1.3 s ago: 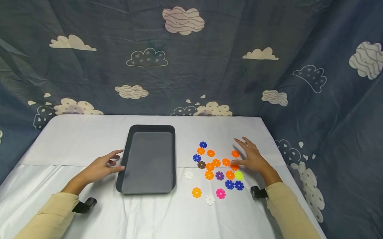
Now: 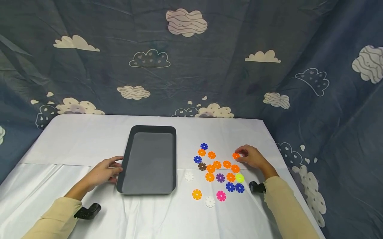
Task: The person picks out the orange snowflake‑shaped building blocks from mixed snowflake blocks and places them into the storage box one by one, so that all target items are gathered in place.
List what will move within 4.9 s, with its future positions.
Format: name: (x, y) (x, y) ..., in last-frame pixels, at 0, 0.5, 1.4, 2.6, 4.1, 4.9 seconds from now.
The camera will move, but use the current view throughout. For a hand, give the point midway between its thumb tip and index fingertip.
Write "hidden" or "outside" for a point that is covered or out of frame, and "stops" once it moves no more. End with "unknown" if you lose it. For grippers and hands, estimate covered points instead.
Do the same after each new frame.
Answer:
orange snowflake block: (236, 156) (237, 156) (213, 148) (160, 149) (130, 178) (126, 186)
right hand: (240, 155) (240, 155) (217, 146) (167, 147) (139, 173) (135, 180)

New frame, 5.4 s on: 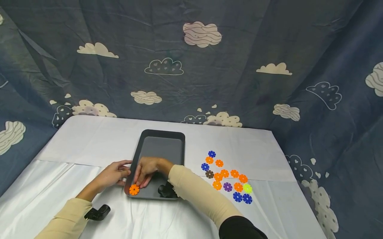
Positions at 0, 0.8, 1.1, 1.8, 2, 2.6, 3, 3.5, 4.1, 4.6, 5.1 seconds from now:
orange snowflake block: (219, 163) (219, 163) (219, 163) (219, 163) (220, 163) (221, 163) (219, 161) (205, 155) (181, 152) (160, 156) (142, 170)
right hand: (143, 183) (172, 158) (191, 150) (225, 159) (224, 161) (225, 161) (223, 159) (210, 153) (188, 151) (168, 154) (151, 167)

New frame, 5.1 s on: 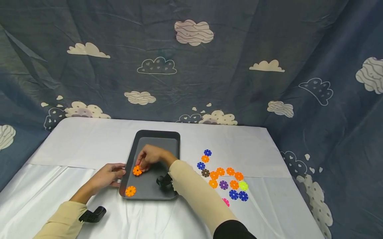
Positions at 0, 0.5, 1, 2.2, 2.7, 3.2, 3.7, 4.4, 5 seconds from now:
orange snowflake block: (137, 171) (132, 177) (132, 179) stops
orange snowflake block: (205, 159) (205, 159) (205, 159) (205, 159) (205, 159) (205, 159) (207, 158) (205, 156) (190, 152)
right hand: (146, 167) (140, 173) (141, 175) (177, 150) (206, 153) (210, 158) (212, 157) (209, 156) (196, 150)

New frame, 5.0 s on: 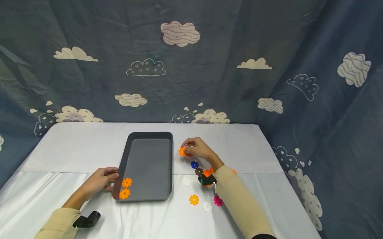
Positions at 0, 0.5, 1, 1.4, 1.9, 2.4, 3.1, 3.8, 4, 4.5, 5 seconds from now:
orange snowflake block: (183, 152) (160, 149) (137, 161) (129, 169) (128, 171) stops
right hand: (188, 149) (166, 147) (144, 159) (138, 167) (136, 169) (135, 169) (167, 154) (223, 163) (233, 168) (235, 172) (238, 170)

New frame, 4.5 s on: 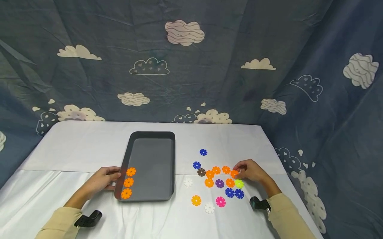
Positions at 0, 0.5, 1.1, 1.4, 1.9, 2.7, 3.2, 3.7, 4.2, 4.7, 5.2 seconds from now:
orange snowflake block: (235, 174) (235, 172) (223, 159) (209, 153) (181, 149) (145, 150) (134, 158) (133, 161) stops
right hand: (238, 173) (240, 170) (227, 156) (214, 151) (186, 147) (152, 148) (141, 156) (140, 159) (139, 159) (158, 149) (198, 155)

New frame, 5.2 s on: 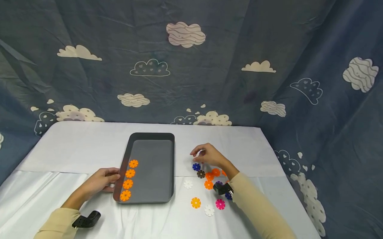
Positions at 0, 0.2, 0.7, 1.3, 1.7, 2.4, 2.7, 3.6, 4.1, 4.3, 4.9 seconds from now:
orange snowflake block: (224, 173) (224, 173) (225, 172) (227, 170) (222, 165) (199, 152) (184, 146) (149, 150) (137, 151) (135, 153) (134, 155)
right hand: (198, 157) (213, 161) (228, 169) (229, 170) (225, 164) (203, 150) (188, 145) (156, 148) (145, 149) stops

